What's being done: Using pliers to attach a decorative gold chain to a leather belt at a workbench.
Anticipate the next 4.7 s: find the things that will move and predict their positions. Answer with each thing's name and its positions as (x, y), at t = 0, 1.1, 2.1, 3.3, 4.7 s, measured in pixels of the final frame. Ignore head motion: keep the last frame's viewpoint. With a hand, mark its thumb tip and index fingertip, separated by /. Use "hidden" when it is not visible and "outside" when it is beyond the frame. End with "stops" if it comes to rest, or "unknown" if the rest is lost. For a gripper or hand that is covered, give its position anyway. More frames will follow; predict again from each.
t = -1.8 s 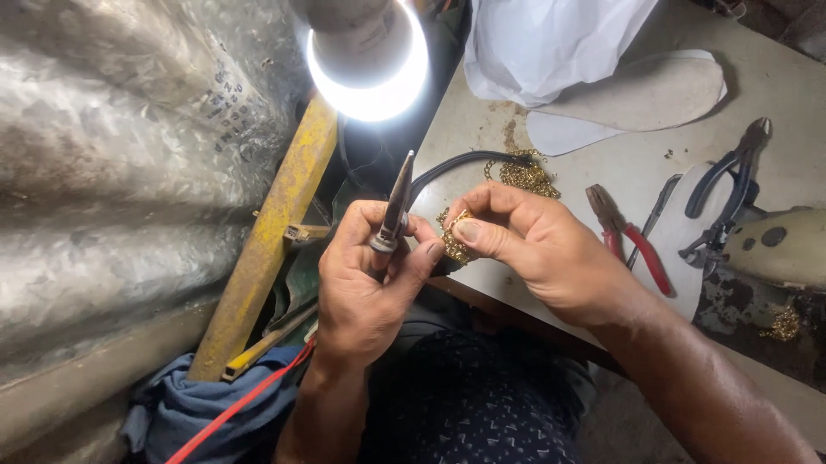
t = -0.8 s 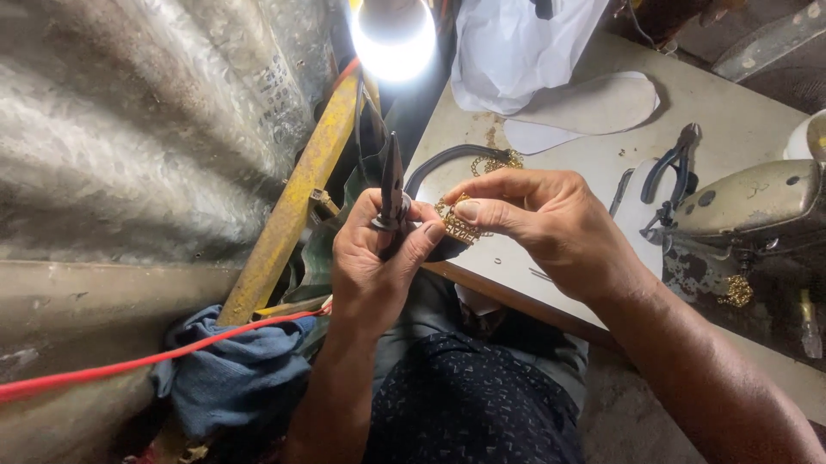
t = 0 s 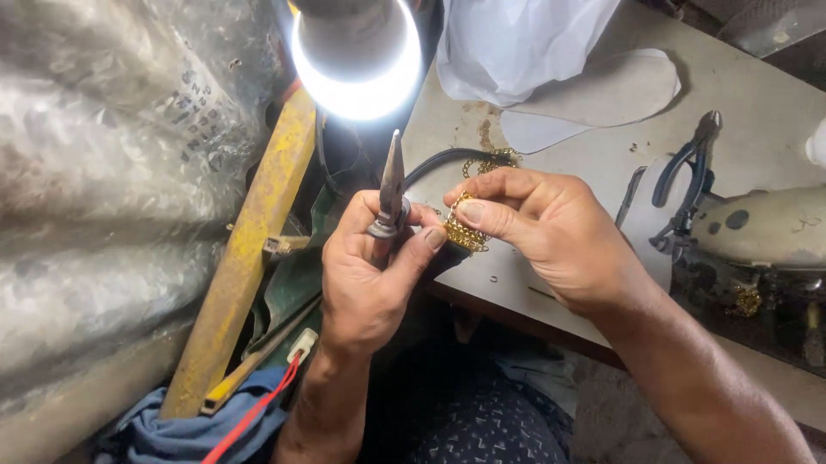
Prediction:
black leather belt with gold chain end: (427, 166) (428, 151) stops
left hand: (437, 232)/(421, 219) (441, 208)/(433, 210) (442, 209)/(424, 199) (442, 211)/(421, 201) (444, 215)/(418, 202)
right hand: (461, 209)/(447, 205) (465, 197)/(456, 193) (471, 202)/(458, 190) (466, 196)/(465, 181) (466, 207)/(466, 205)

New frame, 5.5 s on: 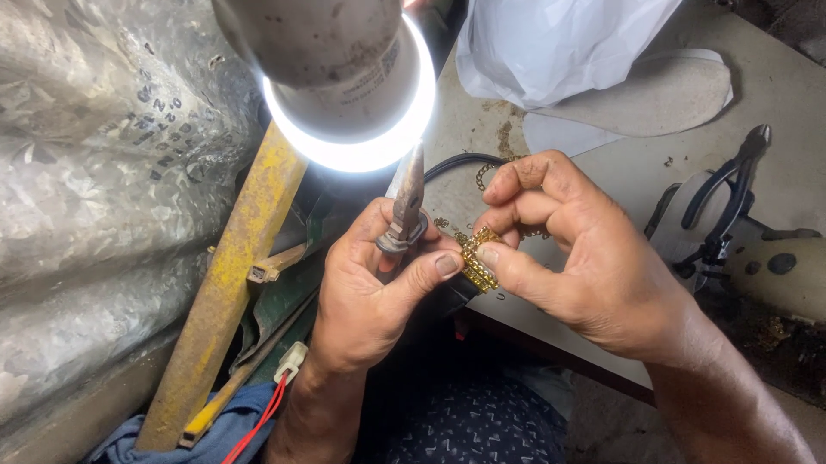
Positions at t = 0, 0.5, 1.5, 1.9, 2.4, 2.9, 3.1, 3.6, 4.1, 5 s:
needle-nose pliers: (405, 217) (396, 220) (393, 227) (384, 230) (391, 234) (389, 241) (393, 251) (409, 265) (410, 264) (415, 238)
black leather belt with gold chain end: (440, 168) (432, 176) (432, 182) (428, 184) (429, 185) (427, 187) (424, 190) (428, 189) (428, 188) (444, 191)
left hand: (457, 258)/(432, 239) (456, 264)/(429, 238) (456, 285)/(435, 248) (447, 283)/(424, 249) (457, 286)/(430, 252) (450, 280)/(427, 257) (461, 288)/(436, 264) (472, 304)/(446, 275) (476, 309)/(448, 274) (480, 294)/(455, 259)
right hand: (489, 251)/(486, 216) (488, 249)/(499, 206) (492, 268)/(506, 222) (478, 270)/(472, 253) (486, 276)/(491, 250) (480, 268)/(482, 246) (489, 274)/(500, 269) (496, 310)/(520, 296) (512, 319)/(522, 306) (507, 303)/(514, 285)

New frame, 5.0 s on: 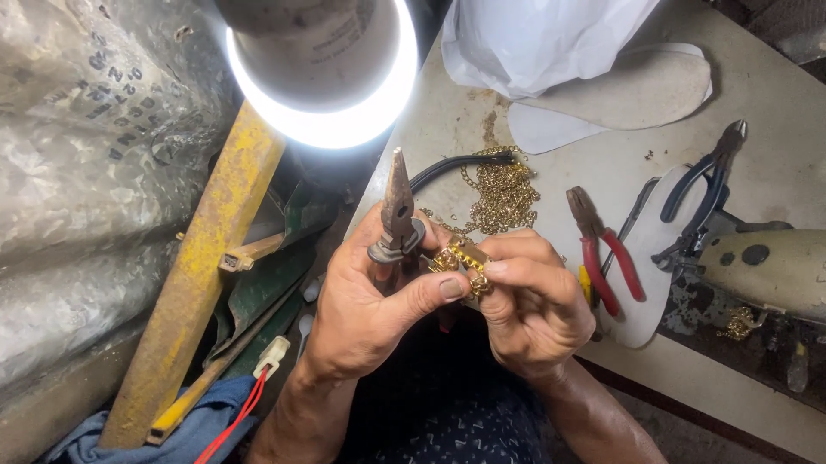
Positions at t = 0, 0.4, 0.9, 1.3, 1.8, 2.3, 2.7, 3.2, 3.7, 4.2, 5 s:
needle-nose pliers: (396, 224) (399, 224) (400, 226) (404, 231) (424, 226) (418, 229) (428, 277) (422, 248) (426, 227) stops
black leather belt with gold chain end: (426, 177) (431, 177) (431, 179) (435, 178) (410, 191) (397, 201) (369, 223) (381, 212) (397, 198) (397, 199) (392, 202)
left hand: (462, 282)/(437, 246) (465, 281)/(439, 244) (467, 285)/(439, 255) (468, 282)/(439, 251) (482, 269)/(461, 241) (478, 277)/(461, 248) (494, 335)/(471, 287) (478, 305)/(458, 272) (476, 287)/(465, 236) stops
right hand: (489, 291)/(496, 273) (487, 278)/(503, 263) (503, 294)/(516, 275) (518, 274)/(512, 265) (536, 289)/(522, 283) (528, 317)/(509, 299) (517, 320)/(495, 298) (517, 288)/(499, 268) (520, 266)/(505, 258) stops

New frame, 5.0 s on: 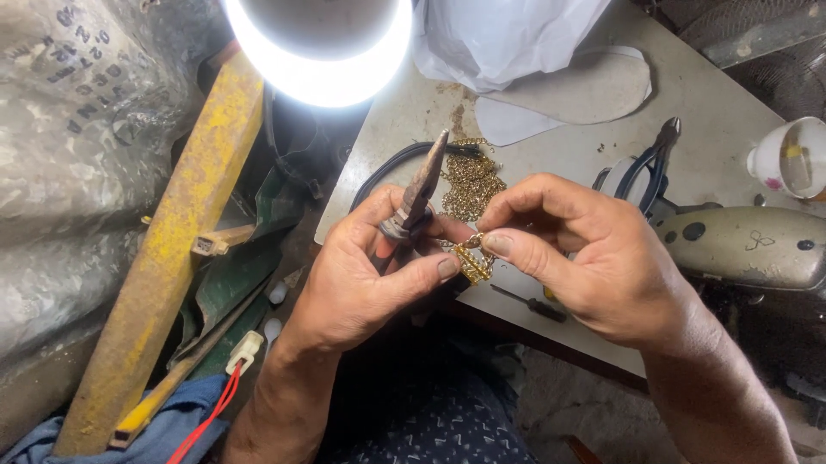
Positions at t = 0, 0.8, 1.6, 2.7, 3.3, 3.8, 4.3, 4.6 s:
left hand: (456, 262)/(446, 216) (457, 256)/(447, 214) (460, 258)/(444, 239) (464, 263)/(440, 243) (459, 262)/(432, 239) (464, 262)/(438, 244) (459, 260)/(441, 241) (454, 262)/(450, 250)
right hand: (492, 242)/(486, 231) (498, 243)/(491, 230) (484, 265)/(477, 214) (496, 272)/(491, 214) (494, 265)/(494, 208) (495, 255)/(500, 210) (492, 264)/(510, 210) (495, 269)/(524, 228)

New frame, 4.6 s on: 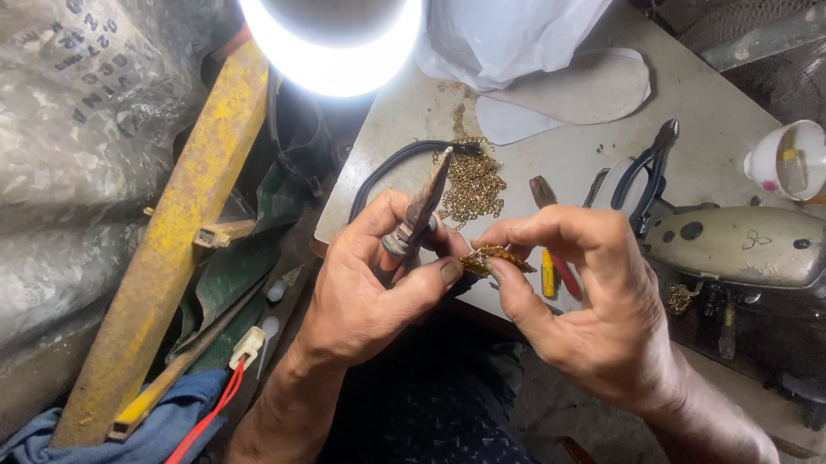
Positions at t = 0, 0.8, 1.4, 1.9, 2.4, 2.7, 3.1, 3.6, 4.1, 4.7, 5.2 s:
needle-nose pliers: (413, 223) (415, 221) (423, 236) (413, 241) (422, 248) (424, 246) (425, 257) (445, 265) (443, 253) (432, 271) (428, 306)
black leather belt with gold chain end: (366, 187) (361, 195) (358, 201) (355, 204) (358, 202) (359, 202) (359, 203) (356, 206) (358, 207) (351, 213) (347, 217)
left hand: (457, 259)/(454, 247) (478, 278)/(453, 247) (490, 292)/(461, 261) (481, 301)/(455, 265) (489, 300)/(460, 269) (491, 301)/(462, 266) (492, 297)/(460, 270) (493, 303)/(484, 255) (494, 303)/(476, 255) (488, 300)/(473, 261) (484, 302)/(482, 282)
right hand: (497, 267)/(527, 226) (504, 302)/(546, 320) (517, 322)/(548, 334) (501, 314)/(521, 307) (508, 317)/(533, 311) (505, 318)/(533, 311) (513, 316)/(532, 304) (514, 315)/(528, 307) (526, 304)/(524, 297) (510, 316)/(518, 301) (511, 311)/(525, 301)

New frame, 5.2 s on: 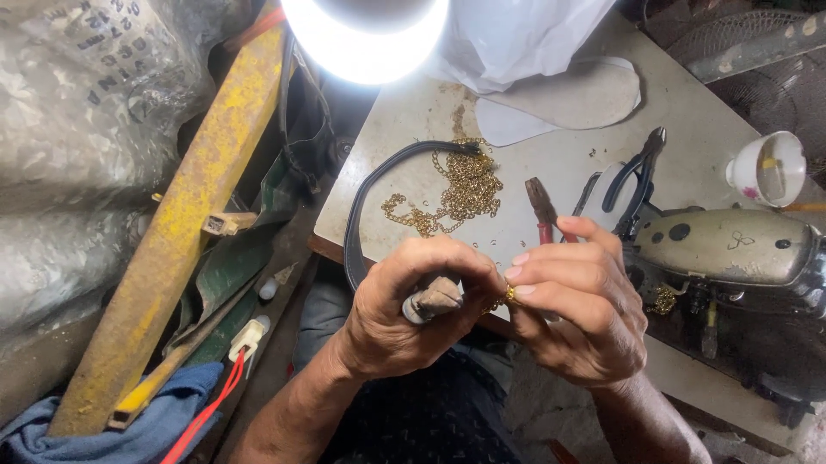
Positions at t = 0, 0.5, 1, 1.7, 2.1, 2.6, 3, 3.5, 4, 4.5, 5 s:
needle-nose pliers: (434, 298) (421, 255) (431, 280) (419, 276) (424, 277) (429, 278) (377, 277) (467, 271) (472, 276) (509, 250) (509, 250)
black leather belt with gold chain end: (355, 209) (360, 208) (359, 210) (359, 209) (354, 211) (352, 215) (366, 207) (398, 235) (395, 235) (382, 206) (370, 215)
left hand: (488, 294)/(487, 274) (481, 290)/(473, 248) (483, 294)/(480, 255) (472, 285)/(468, 257) (483, 310)/(476, 274) (483, 315)/(479, 275) (411, 290)/(412, 243) (455, 298)/(455, 266) (495, 319)/(488, 303) (495, 304)/(519, 282) (491, 316)/(524, 301)
right hand: (513, 303)/(527, 293) (511, 311)/(521, 298) (516, 320)/(530, 303) (515, 323)/(525, 315) (512, 322)/(520, 319) (507, 326)/(518, 320) (548, 240)/(552, 233) (542, 183)/(551, 187) (579, 272)/(564, 255) (556, 330)/(554, 342) (528, 315)/(542, 311)

